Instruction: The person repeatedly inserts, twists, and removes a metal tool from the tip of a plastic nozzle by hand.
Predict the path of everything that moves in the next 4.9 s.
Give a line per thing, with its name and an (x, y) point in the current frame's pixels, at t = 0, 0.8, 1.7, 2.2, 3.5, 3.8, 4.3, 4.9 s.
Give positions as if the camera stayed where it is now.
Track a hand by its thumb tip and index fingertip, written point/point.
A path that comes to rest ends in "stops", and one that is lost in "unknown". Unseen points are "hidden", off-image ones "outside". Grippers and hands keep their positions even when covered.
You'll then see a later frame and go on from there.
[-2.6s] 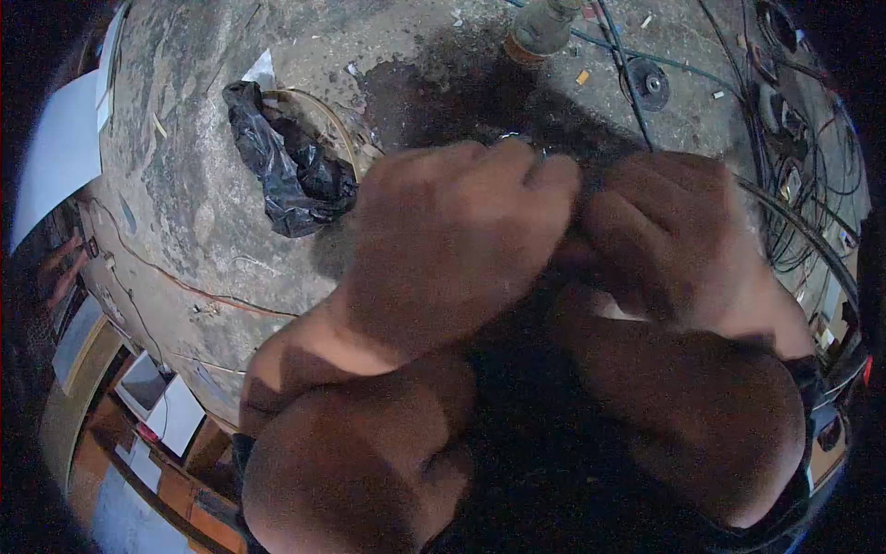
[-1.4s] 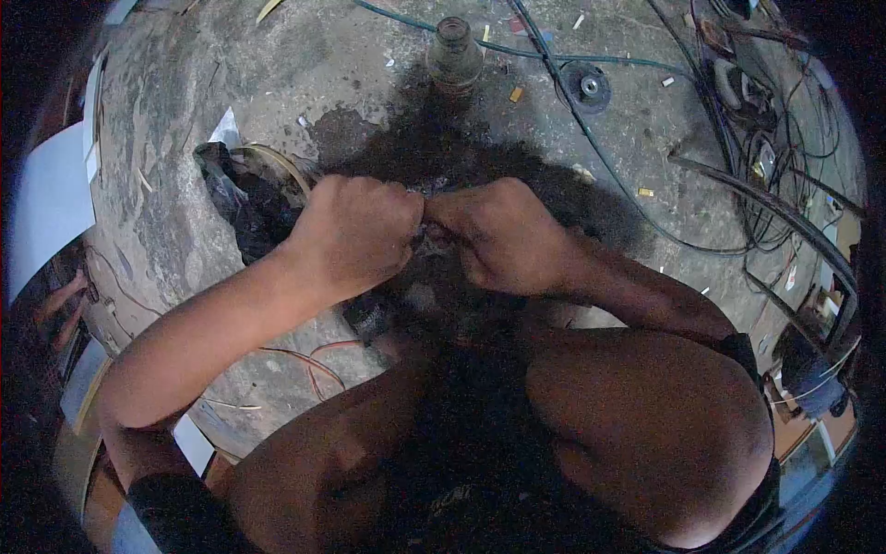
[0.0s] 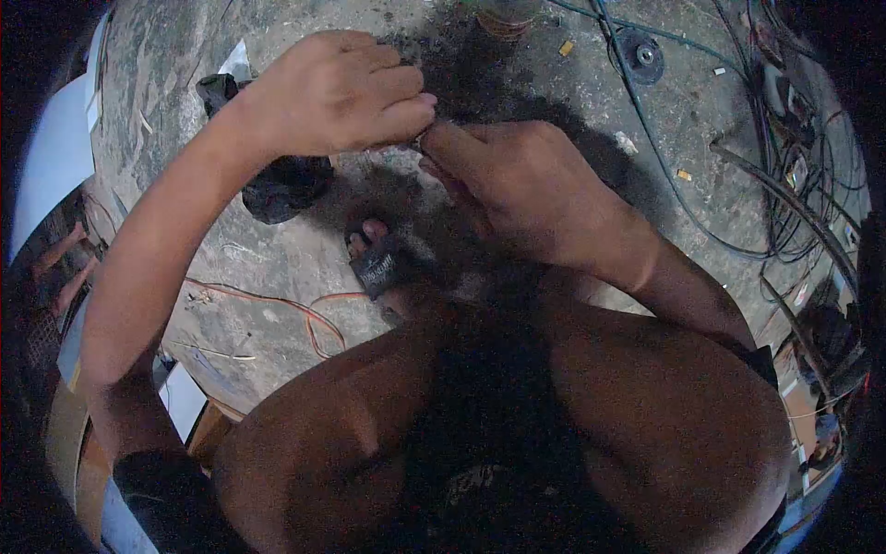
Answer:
small translucent white plastic bottle with nozzle: hidden (337, 112) (396, 149) (331, 151) (628, 467) (626, 476) (659, 461) hidden
thin metal drill-bit tool: (419, 138) (453, 143) (428, 155) (439, 162) hidden hidden hidden hidden
left hand: (385, 118)/(408, 103) (355, 104)/(342, 96) (363, 154)/(366, 144) (365, 146)/(346, 134) (489, 313)/(413, 272) (517, 354)/(490, 357) (584, 385)/(625, 428) (493, 343)/(526, 363)
right hand: (456, 181)/(449, 162) (479, 163)/(504, 152) (453, 164)/(464, 169) (476, 179)/(481, 176) (620, 236)/(591, 179) (610, 228)/(596, 181) (589, 250)/(589, 193) (592, 243)/(586, 178)

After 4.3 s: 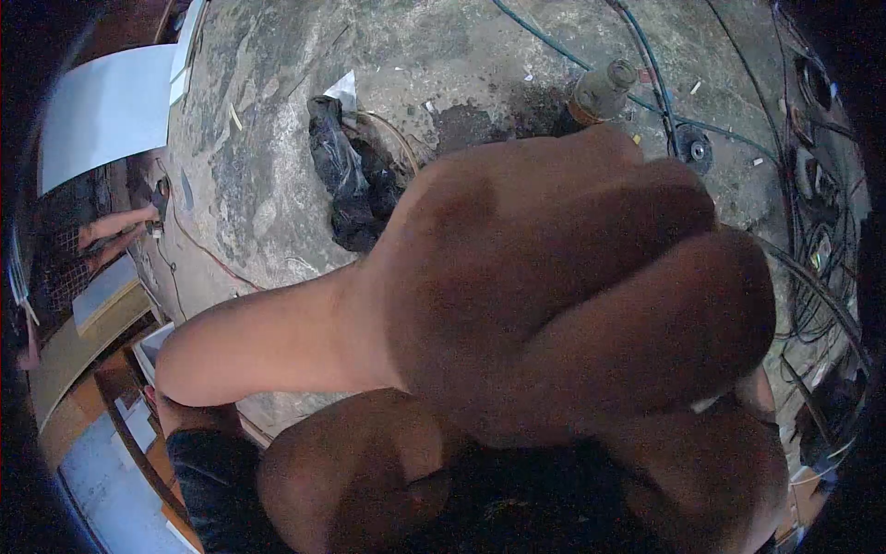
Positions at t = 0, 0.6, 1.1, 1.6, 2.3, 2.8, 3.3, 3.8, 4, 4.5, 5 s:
small translucent white plastic bottle with nozzle: (703, 406) hidden hidden (610, 317) (640, 313) (531, 174) (560, 284) (585, 311) (620, 317) (543, 237) (452, 159)
thin metal drill-bit tool: hidden hidden (763, 343) (687, 323) (664, 255) (640, 205) (737, 315) (692, 353) (673, 334) (674, 271) (670, 215)
left hand: (653, 378)/(690, 361) (606, 344)/(659, 314) (586, 308)/(641, 246) (613, 329)/(585, 271) (631, 310)/(600, 263) (570, 178)/(555, 161) (614, 223)/(567, 222) (592, 281)/(594, 231) (581, 322)/(597, 257) (650, 305)/(628, 222) (530, 132)/(476, 147)
right hand: (658, 298)/(659, 264) (658, 295)/(657, 255) (729, 325)/(743, 273) (651, 342)/(670, 277) (642, 345)/(668, 289) (683, 246)/(697, 214) (753, 314)/(768, 265) (668, 350)/(709, 299) (640, 355)/(683, 306) (631, 311)/(668, 258) (700, 215)/(717, 219)

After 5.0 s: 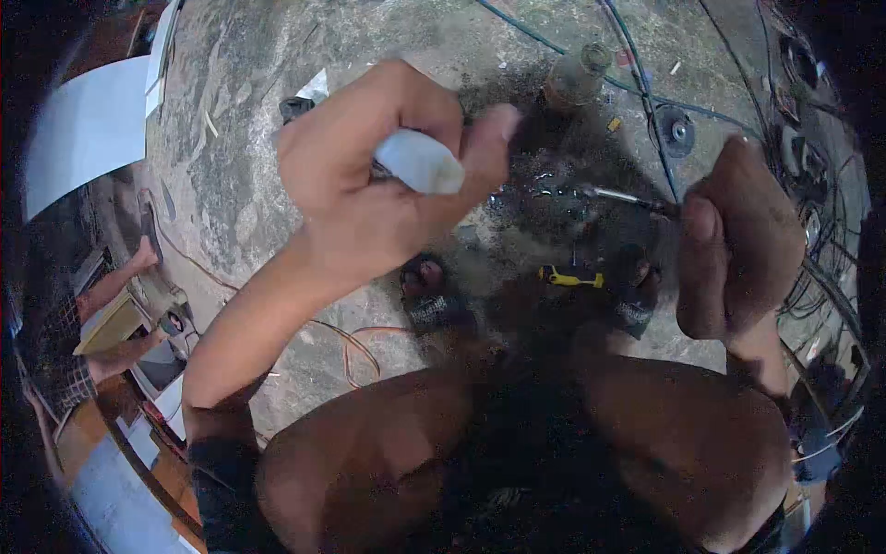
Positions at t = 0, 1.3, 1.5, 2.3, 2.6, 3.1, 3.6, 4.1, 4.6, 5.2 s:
small translucent white plastic bottle with nozzle: (415, 161) (532, 355) (543, 333) (551, 181) (554, 187) (541, 269) (530, 299) (486, 194) (423, 150) (463, 225)
thin metal drill-bit tool: (648, 205) (688, 405) (670, 373) (653, 207) (609, 216) (566, 207) (538, 202) (519, 198) (573, 207) (644, 250)
left hand: (496, 126)/(438, 148) (549, 340)/(538, 259) (558, 328)/(548, 246) (613, 221)/(545, 156) (644, 256)/(532, 160) (526, 261)/(532, 226) (503, 269)/(520, 252) (450, 161)/(470, 146) (402, 129)/(427, 112) (526, 217)/(480, 200)
right hand: (681, 205)/(699, 208) (635, 342)/(668, 279) (619, 336)/(650, 277) (601, 231)/(631, 190) (569, 228)/(593, 192) (557, 301)/(576, 278) (547, 324)/(560, 298) (545, 228)/(547, 199) (601, 222)/(603, 208) (669, 262)/(661, 211)

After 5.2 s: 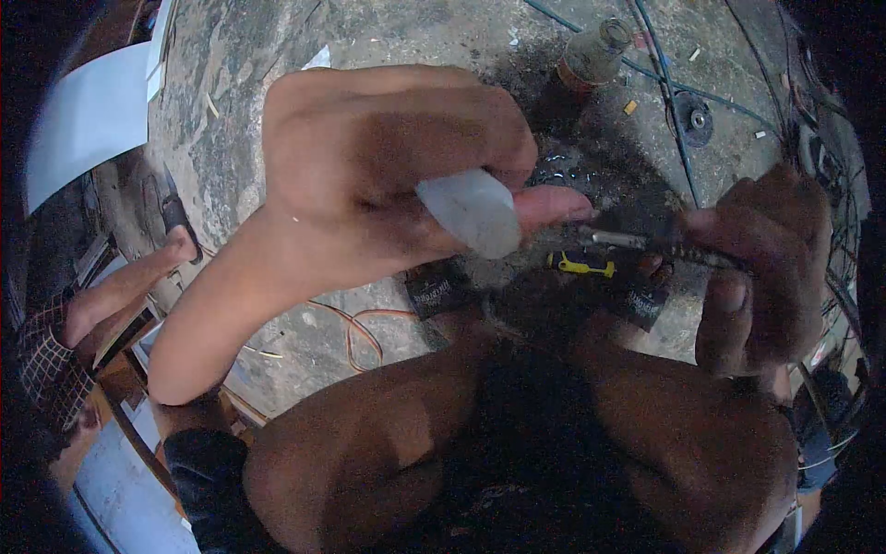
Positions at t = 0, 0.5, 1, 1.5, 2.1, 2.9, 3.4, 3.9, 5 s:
small translucent white plastic bottle with nozzle: (468, 211) (508, 267) (555, 274) (556, 261) (556, 246) (432, 222) (469, 213) (514, 215) (600, 311)
thin metal drill-bit tool: (671, 249) (668, 318) hidden hidden hidden (577, 155) (591, 179) (754, 210) (704, 353)
left hand: (540, 204)/(487, 182) (543, 245)/(491, 209) (542, 289)/(514, 241) (535, 311)/(545, 256) (533, 268)/(525, 195) (449, 174)/(443, 222) (483, 226)/(489, 207) (539, 236)/(541, 152) (592, 333)/(600, 227)
right hand: (698, 265)/(692, 207) (670, 296)/(683, 241) (647, 316)/(672, 262) (599, 326)/(632, 271) (552, 293)/(594, 228) (602, 172)/(610, 170) (610, 197)/(611, 176) (777, 237)/(758, 174) (689, 246)/(711, 169)

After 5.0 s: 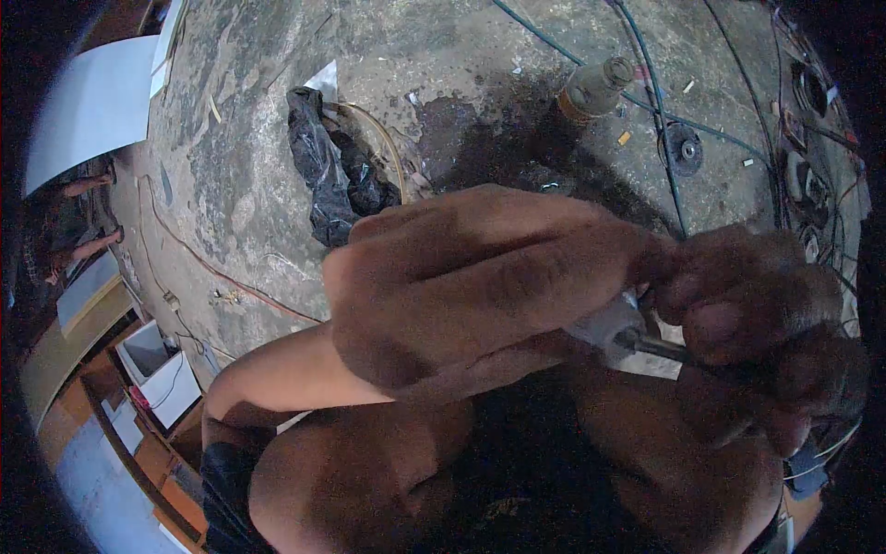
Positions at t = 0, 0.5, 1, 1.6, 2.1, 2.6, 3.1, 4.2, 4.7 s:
small translucent white plastic bottle with nozzle: (604, 327) (604, 298) (568, 293) (544, 292) (576, 314) (592, 294) (549, 266) (447, 200) (495, 282)
thin metal drill-bit tool: (695, 360) (689, 281) (680, 285) (671, 288) (665, 313) hidden hidden (618, 214) (692, 280)
left hand: (596, 347)/(606, 254) (626, 349)/(608, 277) (593, 311)/(590, 285) (612, 299)/(575, 240) (677, 349)/(585, 270) (628, 284)/(591, 226) (521, 260)/(548, 223) (510, 216)/(474, 191) (525, 285)/(489, 262)
right hand: (683, 270)/(703, 204) (651, 252)/(681, 181) (619, 251)/(657, 197) (645, 324)/(691, 262) (607, 349)/(665, 274) (590, 304)/(643, 246) (565, 248)/(598, 234) (631, 228)/(644, 207) (655, 300)/(671, 220)

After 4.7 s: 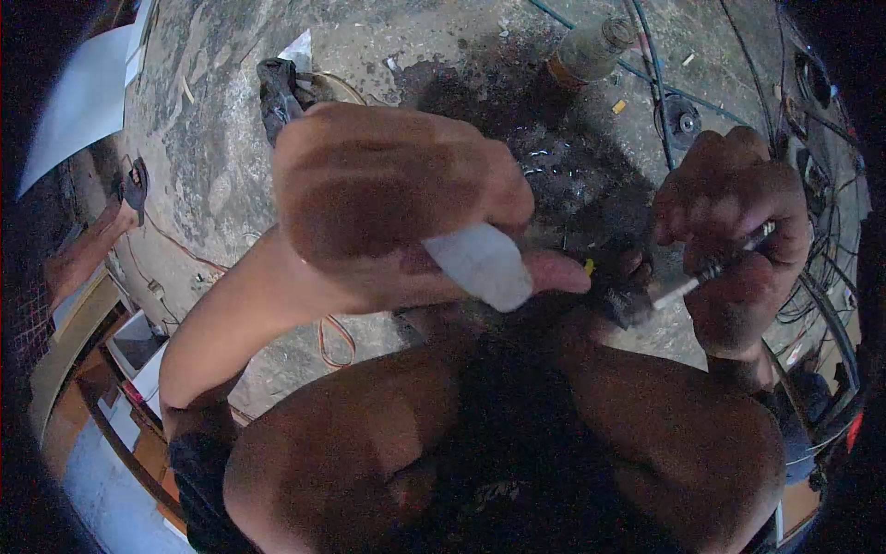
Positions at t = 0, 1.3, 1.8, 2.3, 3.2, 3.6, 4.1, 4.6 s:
small translucent white plastic bottle with nozzle: (478, 265) (546, 302) (535, 215) (501, 208) (528, 263) (543, 287) (545, 311) (525, 322)
thin metal drill-bit tool: (709, 273) hidden (610, 204) (555, 193) hidden hidden hidden hidden
left hand: (512, 267)/(470, 242) (520, 296)/(540, 239) (586, 255)/(559, 213) (520, 228)/(503, 177) (527, 265)/(530, 231) (520, 288)/(524, 270) (523, 289)/(517, 283) (502, 292)/(504, 284)
right hand: (666, 293)/(686, 200) (580, 247)/(588, 200) (640, 180)/(634, 137) (556, 230)/(546, 181) (531, 277)/(549, 255) (532, 300)/(563, 269) (527, 343)/(559, 308) (516, 355)/(545, 320)

